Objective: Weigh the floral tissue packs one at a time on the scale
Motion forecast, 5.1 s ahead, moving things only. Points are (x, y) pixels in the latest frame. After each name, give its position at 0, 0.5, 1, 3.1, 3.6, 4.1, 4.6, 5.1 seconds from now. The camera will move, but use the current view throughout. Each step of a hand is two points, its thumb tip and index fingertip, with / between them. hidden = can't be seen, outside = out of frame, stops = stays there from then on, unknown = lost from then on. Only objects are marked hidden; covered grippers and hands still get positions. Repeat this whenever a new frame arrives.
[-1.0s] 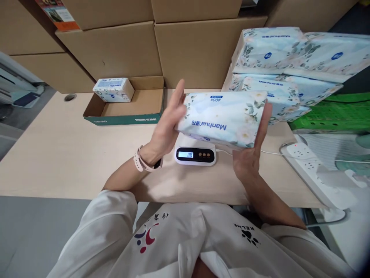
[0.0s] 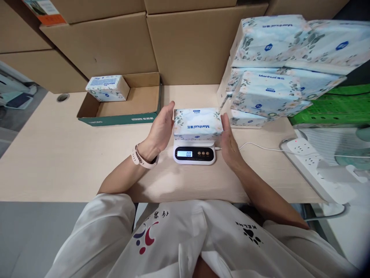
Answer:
floral tissue pack: (198, 124) (293, 67) stops
floral tissue pack: (108, 88) (108, 88) (108, 88) (108, 88) (108, 88) (130, 91) (175, 94) (197, 122)
right hand: (224, 132)/(223, 111) (240, 130)/(234, 108) (242, 129)/(230, 111) (269, 121)/(299, 90) (212, 120)/(209, 104) unknown

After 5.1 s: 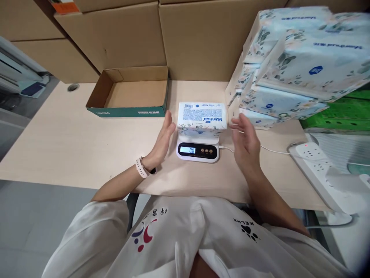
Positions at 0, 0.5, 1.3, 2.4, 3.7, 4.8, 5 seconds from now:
floral tissue pack: (317, 66) (317, 66) (317, 66) (317, 66) (317, 66) (329, 77) (227, 113)
floral tissue pack: (202, 119) (202, 119) (202, 119) (202, 119) (245, 125) (290, 173) (290, 173)
left hand: (174, 124)/(174, 107) (163, 134)/(165, 113) (163, 135)/(166, 115) unknown
right hand: (234, 131)/(239, 112) (245, 135)/(239, 116) (248, 136)/(237, 119) (244, 138)/(236, 119) (268, 164)/(283, 134) unknown

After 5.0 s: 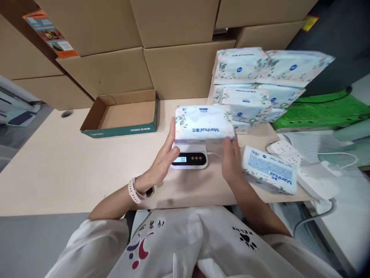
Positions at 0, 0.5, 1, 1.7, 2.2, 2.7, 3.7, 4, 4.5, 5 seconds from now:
floral tissue pack: (204, 124) (189, 130) (189, 130) (189, 130) (189, 130) (189, 130) (109, 119) (110, 119) (113, 108) (115, 109)
left hand: (176, 146)/(177, 116) (163, 145)/(160, 127) (152, 146)/(151, 128) (153, 146)/(155, 129) (155, 147)/(158, 130) (158, 147)/(161, 131) (124, 123)/(112, 101) (121, 125)/(113, 111) (116, 112)/(121, 101) (122, 117)/(114, 101)
right hand: (224, 140)/(227, 121) (215, 142)/(217, 123) (231, 148)/(231, 124) (235, 148)/(230, 124) (231, 146)/(227, 125) (224, 141)/(219, 126) (141, 132)/(145, 129) (151, 129)/(147, 130) (151, 128)/(148, 131) (152, 129)/(149, 132)

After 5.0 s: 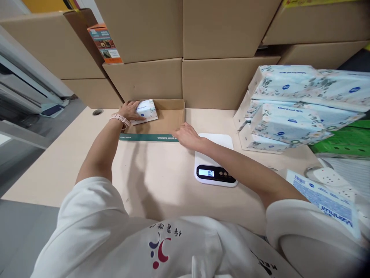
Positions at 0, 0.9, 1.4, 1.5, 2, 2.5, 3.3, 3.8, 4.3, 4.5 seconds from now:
floral tissue pack: (323, 201) (323, 201) (327, 191) (325, 170) (224, 145) stops
left hand: (148, 120)/(142, 104) (250, 147)/(253, 122) unknown
right hand: (180, 135)/(174, 138) (305, 198)/(286, 163) outside/(361, 197) unknown

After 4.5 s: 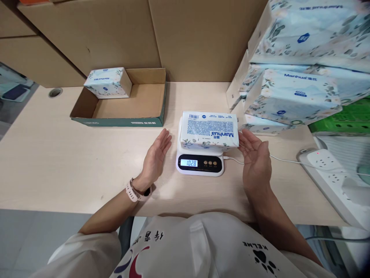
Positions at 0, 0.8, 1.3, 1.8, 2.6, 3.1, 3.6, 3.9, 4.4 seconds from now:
floral tissue pack: (209, 130) (209, 130) (209, 130) (135, 61) (142, 82) stops
floral tissue pack: (292, 97) (292, 97) (292, 97) (292, 97) (292, 97) (294, 97) (205, 129) stops
left hand: (158, 137)/(167, 128) (159, 137)/(167, 129) (165, 141)/(174, 127) (111, 61)/(102, 42) (162, 74)/(154, 58) (261, 88)/(269, 75) (176, 146)/(180, 122) (151, 141)/(162, 125) (157, 143)/(167, 128)
right hand: (269, 139)/(241, 130) (276, 141)/(246, 129) (266, 142)/(238, 130) (154, 101)/(166, 71) (168, 113)/(165, 95) (337, 111)/(322, 87) (232, 149)/(233, 123) (261, 144)/(245, 126) (262, 142)/(236, 130)

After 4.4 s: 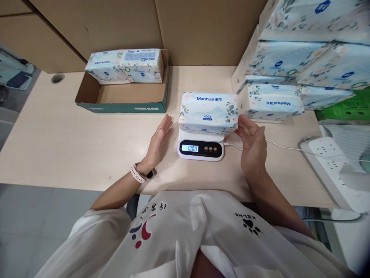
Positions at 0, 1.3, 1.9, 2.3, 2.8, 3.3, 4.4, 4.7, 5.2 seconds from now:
floral tissue pack: (208, 113) (208, 113) (208, 113) (208, 114) (122, 63) (94, 94) (91, 90) stops
floral tissue pack: (272, 102) (272, 102) (272, 102) (272, 102) (272, 102) (272, 102) (265, 91) (211, 112) (206, 112)
left hand: (159, 127)/(169, 114) (162, 128)/(172, 117) (162, 128)/(172, 115) (181, 126)/(188, 107) (106, 69)/(98, 50) (128, 97)/(125, 81) (243, 73)/(257, 78) (185, 109)/(202, 102) (160, 128)/(175, 111)

